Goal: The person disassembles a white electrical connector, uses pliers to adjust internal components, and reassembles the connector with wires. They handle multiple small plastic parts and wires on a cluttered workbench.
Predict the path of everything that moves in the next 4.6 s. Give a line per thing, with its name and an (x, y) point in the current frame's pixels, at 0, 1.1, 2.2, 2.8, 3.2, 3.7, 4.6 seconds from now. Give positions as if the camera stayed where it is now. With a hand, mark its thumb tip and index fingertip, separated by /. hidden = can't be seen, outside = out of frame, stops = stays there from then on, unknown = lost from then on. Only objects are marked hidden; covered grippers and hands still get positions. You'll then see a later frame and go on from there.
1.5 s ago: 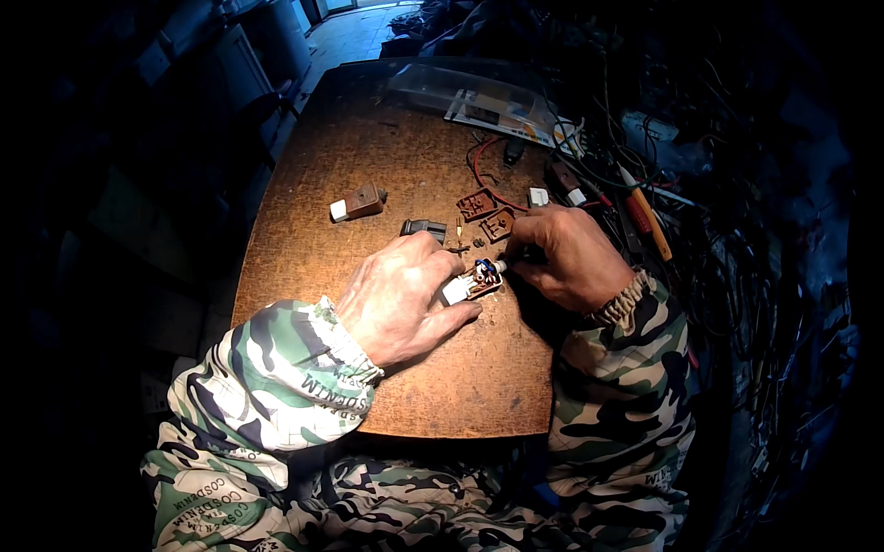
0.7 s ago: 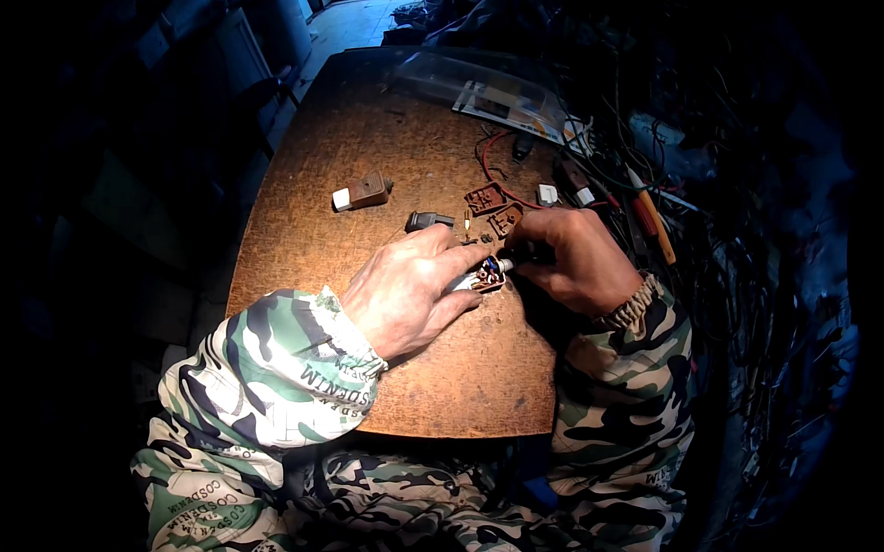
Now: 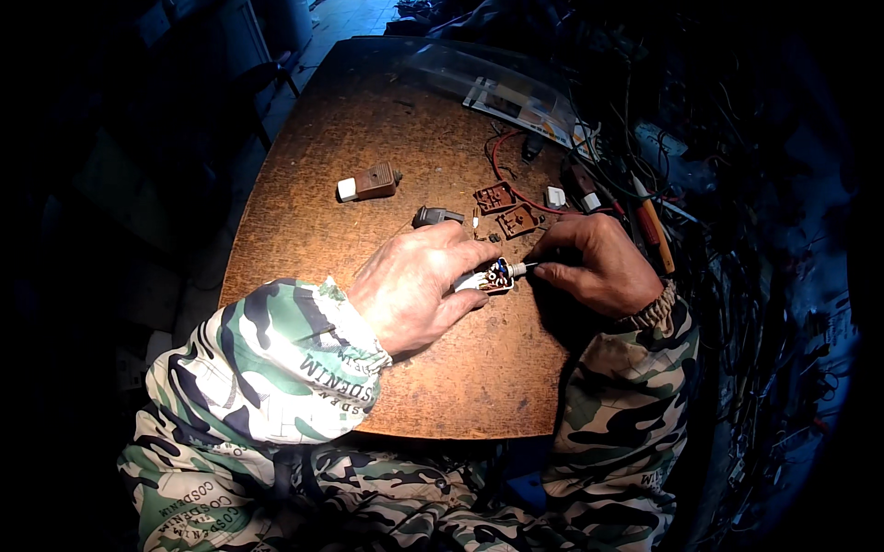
white-tipped connector with black cable: (489, 277) (490, 279) (489, 264) (484, 252) (473, 257) (473, 257) (455, 257)
left hand: (479, 298)/(497, 249) (480, 297)/(500, 250) (481, 287)/(482, 221) (477, 276)/(476, 238) (476, 255)/(477, 236) (477, 260)/(472, 244) (471, 265)/(464, 248)
right hand: (541, 271)/(535, 257) (536, 273)/(529, 260) (523, 262)/(505, 244) (514, 259)/(495, 237) (506, 267)/(487, 237) (505, 268)/(492, 255) (484, 270)/(475, 254)

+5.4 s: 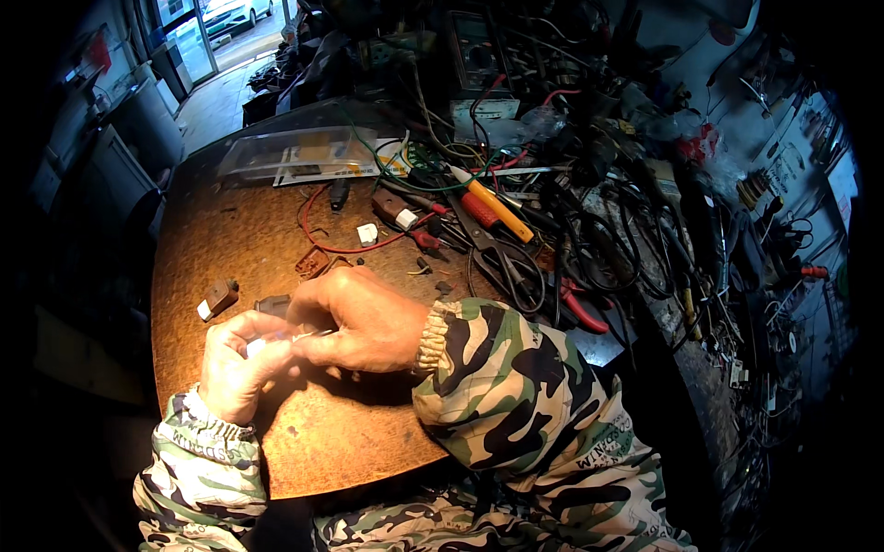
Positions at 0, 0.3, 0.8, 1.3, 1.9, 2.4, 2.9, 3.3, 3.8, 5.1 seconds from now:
white-tipped connector with black cable: (280, 341) (283, 338) (275, 335) (283, 345) (322, 361) (349, 375) (350, 387) (345, 389) (338, 390) (348, 391)
brown plastic connector cover: hidden hidden hidden hidden hidden (342, 208) (294, 268) (295, 270) (295, 270) (288, 237)
left hand: (291, 344)/(292, 329) (288, 345)/(291, 329) (281, 339)/(281, 330) (294, 348)/(295, 340) (323, 371)/(328, 363) (344, 382)/(347, 369) (347, 395)/(347, 379) (340, 395)/(345, 382) (333, 399)/(340, 383) (345, 400)/(346, 384)
right hand: (302, 344)/(306, 323) (304, 338)/(306, 319) (294, 339)/(307, 319) (556, 250)/(539, 242) (554, 240)/(550, 229) (331, 219)/(325, 210) (307, 272)/(289, 251) (363, 241)/(367, 227) (383, 231)/(377, 218) (293, 244)/(303, 238)

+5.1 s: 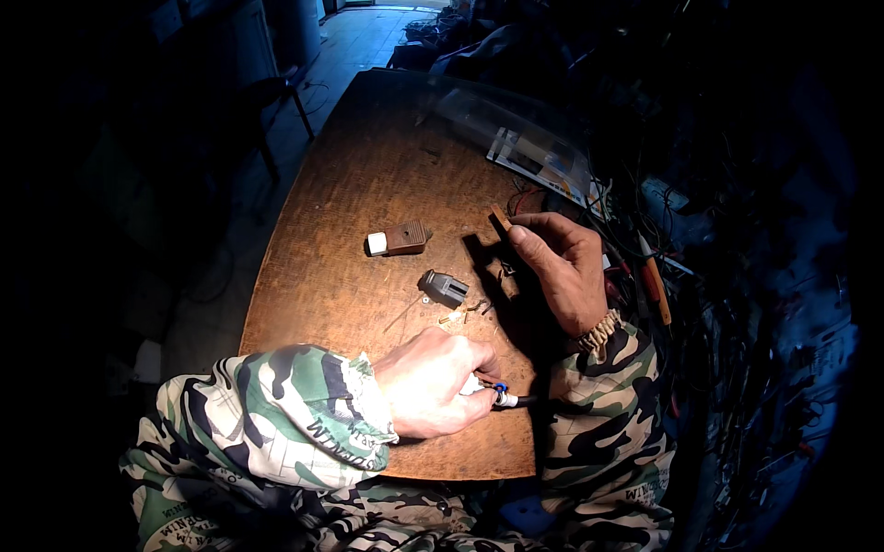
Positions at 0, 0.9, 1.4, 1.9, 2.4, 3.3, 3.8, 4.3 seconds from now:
brown plastic connector cover: (501, 219) (473, 255) stops
right hand: (513, 231)/(508, 226) (492, 264)/(499, 246) (559, 249)/(558, 236) (555, 265)/(548, 247) (551, 294)/(550, 267) (637, 246)/(635, 236) (569, 266)/(577, 256) (557, 263)/(557, 238)

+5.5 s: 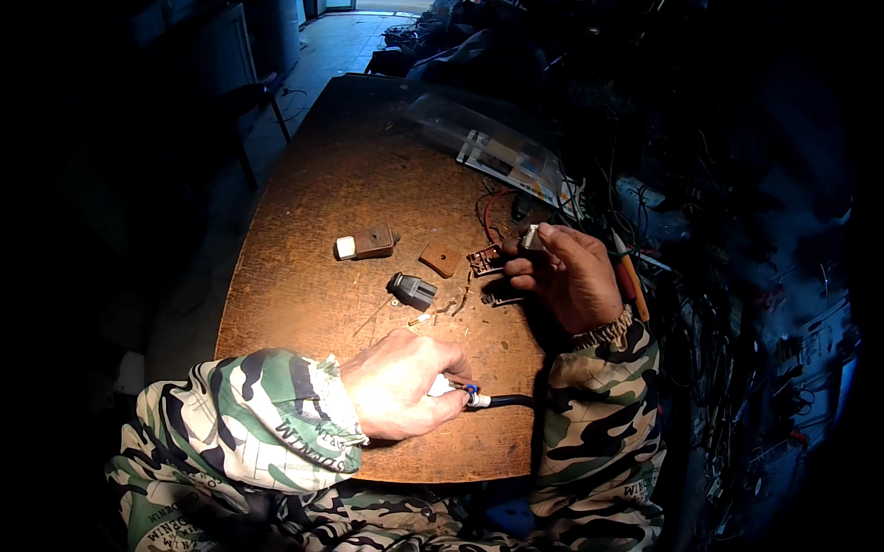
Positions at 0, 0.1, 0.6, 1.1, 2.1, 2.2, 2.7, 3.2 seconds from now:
brown plastic connector cover: (441, 258) (441, 258) (441, 258) (441, 258) (448, 239) stops
small white ceramic block: (533, 237) (530, 239) (489, 264) (477, 288) (477, 299) stops
right hand: (548, 223)/(526, 236) (540, 226)/(526, 235) (482, 275)/(497, 259) (469, 298)/(479, 277) (473, 223)/(486, 231) (487, 212)/(495, 216) (607, 228)/(609, 224) (567, 255)/(581, 250)

